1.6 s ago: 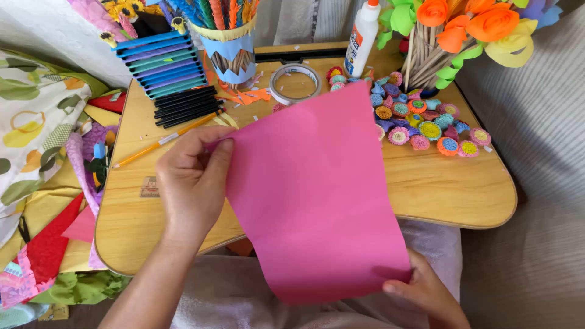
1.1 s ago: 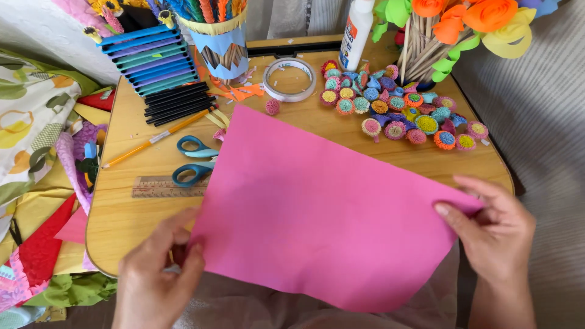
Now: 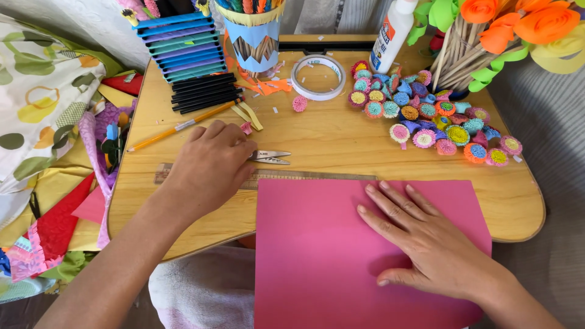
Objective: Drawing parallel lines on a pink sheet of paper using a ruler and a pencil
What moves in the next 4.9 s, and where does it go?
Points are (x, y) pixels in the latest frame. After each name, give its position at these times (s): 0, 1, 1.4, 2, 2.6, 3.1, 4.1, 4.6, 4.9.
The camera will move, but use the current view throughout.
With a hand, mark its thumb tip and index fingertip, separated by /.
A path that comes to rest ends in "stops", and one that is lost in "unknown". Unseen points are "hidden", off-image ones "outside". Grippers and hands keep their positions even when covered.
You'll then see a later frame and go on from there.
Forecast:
pink sheet of paper: (367, 259) (368, 255) (368, 255) (363, 261) (365, 260) (302, 224) (304, 205) (299, 209) (299, 209)
teal-handled scissors: (250, 156) (154, 112) (215, 86) (193, 99) stops
clear plastic ruler: (267, 177) (267, 177) (267, 177) (270, 182) (273, 181) (307, 165) (300, 165) (303, 167) (304, 169)
left hand: (254, 169)/(249, 152) (195, 100)/(189, 81) (212, 96)/(199, 83) (233, 190)/(230, 173) (234, 185)/(227, 179) (273, 177)/(268, 165) (219, 131)/(213, 130) (253, 219)/(234, 187) (244, 228)/(227, 193)
right hand: (373, 286)/(358, 209) (369, 286)/(354, 207) (369, 287)/(355, 207) (381, 287)/(361, 223) (387, 285)/(359, 229) (323, 238)/(301, 191) (328, 195)/(306, 183) (323, 206)/(302, 186) (320, 210)/(303, 188)

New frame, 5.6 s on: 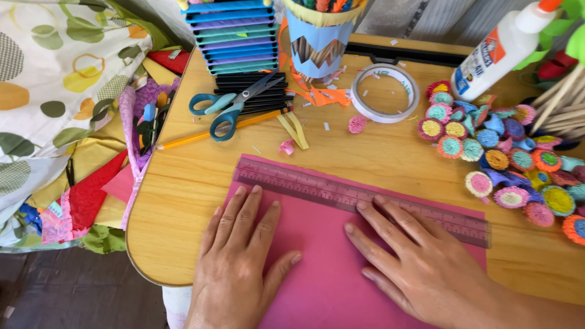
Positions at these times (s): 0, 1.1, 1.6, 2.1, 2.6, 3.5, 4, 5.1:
left hand: (300, 252)/(277, 205) (312, 264)/(273, 197) (317, 265)/(275, 196) (312, 263)/(274, 192) (305, 259)/(271, 193) (302, 277)/(271, 216) (290, 265)/(260, 193) (290, 264)/(261, 192)
right hand: (362, 273)/(350, 228) (365, 277)/(347, 229) (365, 277)/(347, 229) (357, 276)/(343, 228) (350, 272)/(346, 229) (354, 278)/(347, 234) (359, 281)/(343, 232) (358, 284)/(343, 235)

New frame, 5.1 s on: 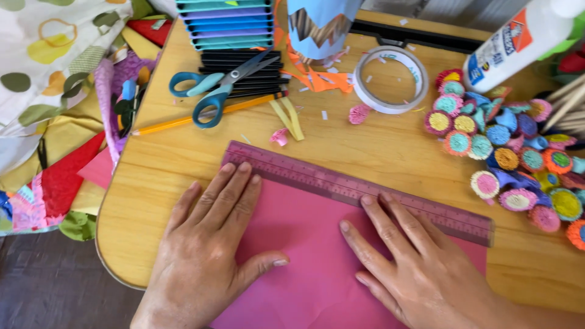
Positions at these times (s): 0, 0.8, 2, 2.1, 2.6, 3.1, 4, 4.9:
left hand: (289, 257)/(259, 180) (281, 246)/(257, 173) (288, 252)/(261, 178) (289, 252)/(262, 178) (290, 251)/(264, 175) (288, 252)/(257, 169) (301, 246)/(284, 175) (168, 127)/(166, 131)
right hand: (358, 278)/(345, 228) (353, 267)/(348, 224) (358, 272)/(348, 223) (357, 271)/(348, 224) (358, 270)/(350, 222) (354, 269)/(348, 222) (388, 194)/(359, 194) (398, 193)/(360, 192)

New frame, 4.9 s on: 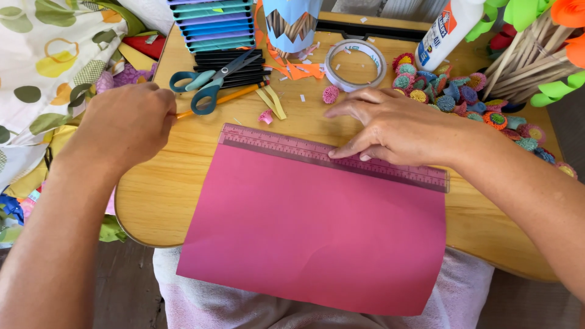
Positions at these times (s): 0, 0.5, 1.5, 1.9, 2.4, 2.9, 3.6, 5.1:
yellow pencil: (206, 105) (195, 124) (388, 195) (392, 199) (388, 188) (260, 133) (150, 92) (297, 98)
small pink paper flower: (265, 117) (265, 117) (265, 117) (265, 117) (265, 117) (265, 117) (265, 117) (314, 96)
left hand: (167, 113)/(165, 118) (157, 149)/(180, 134) (438, 196)/(442, 195) (435, 199)/(442, 200) (426, 189)/(429, 190) (307, 158)/(312, 162) (195, 135)/(200, 137) (317, 97)/(311, 73)
right hand: (366, 156)/(334, 157) (365, 155)/(332, 158) (357, 154)/(333, 157) (364, 157)/(335, 158) (366, 159)/(335, 159) (370, 156)/(332, 159) (362, 153)/(333, 159) (343, 214)/(341, 180)

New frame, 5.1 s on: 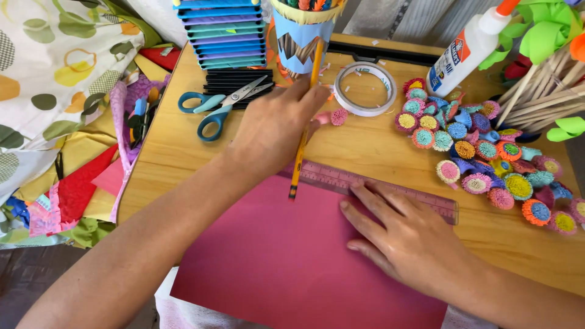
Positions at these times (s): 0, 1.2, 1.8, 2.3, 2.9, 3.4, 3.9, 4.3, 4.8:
pink sheet of paper: (324, 247) (335, 222) (337, 216) stops
clear plastic ruler: (340, 181) (349, 182) (347, 192) (345, 188) (344, 186) (342, 189) (342, 187) (342, 186) (349, 187)
yellow pencil: (306, 119) (292, 256) (268, 246) (231, 222) (230, 219) (224, 205) (226, 205) (227, 205) (229, 210)
small pink paper flower: (323, 118) (336, 113) stops
left hand: (326, 121)/(322, 96) (328, 271)/(308, 240) (310, 262)/(287, 222) (267, 212)/(245, 170) (267, 210)/(245, 168) (260, 209)/(243, 169) (261, 205)/(246, 169) (261, 205)/(247, 169) (265, 209)/(248, 171)
right hand: (347, 242)/(346, 206) (352, 288)/(347, 216) (353, 292)/(347, 223) (354, 289)/(346, 222) (353, 293)/(346, 222) (349, 263)/(345, 223) (348, 259)/(348, 221) (350, 261)/(349, 221) (354, 262)/(350, 220)

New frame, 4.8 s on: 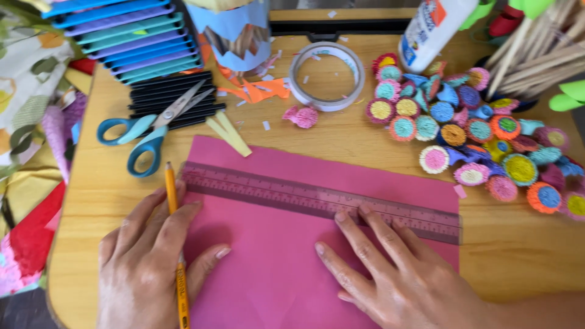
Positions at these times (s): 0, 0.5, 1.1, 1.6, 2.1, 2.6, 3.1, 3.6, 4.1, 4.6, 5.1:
yellow pencil: (179, 258) (177, 269) (175, 266) (176, 262) (175, 255) (177, 258) (181, 264) (179, 268) (160, 274) (332, 274) (397, 253)
left hand: (225, 244)/(196, 205) (222, 247)/(188, 211) (222, 245)/(187, 211) (221, 245)/(191, 206) (221, 241)/(191, 204) (224, 243)/(191, 205) (224, 245)/(194, 206) (221, 252)/(191, 216) (204, 244)/(177, 194) (409, 286)/(422, 285) (449, 265)/(456, 270)
right hand: (336, 286)/(322, 243) (342, 293)/(324, 246) (341, 291)/(321, 244) (333, 291)/(317, 246) (330, 285)/(317, 243) (332, 285)/(320, 243) (370, 223)/(318, 209) (342, 211)/(320, 217) (356, 201)/(309, 207) (340, 219)/(312, 216) (353, 208)/(318, 208)

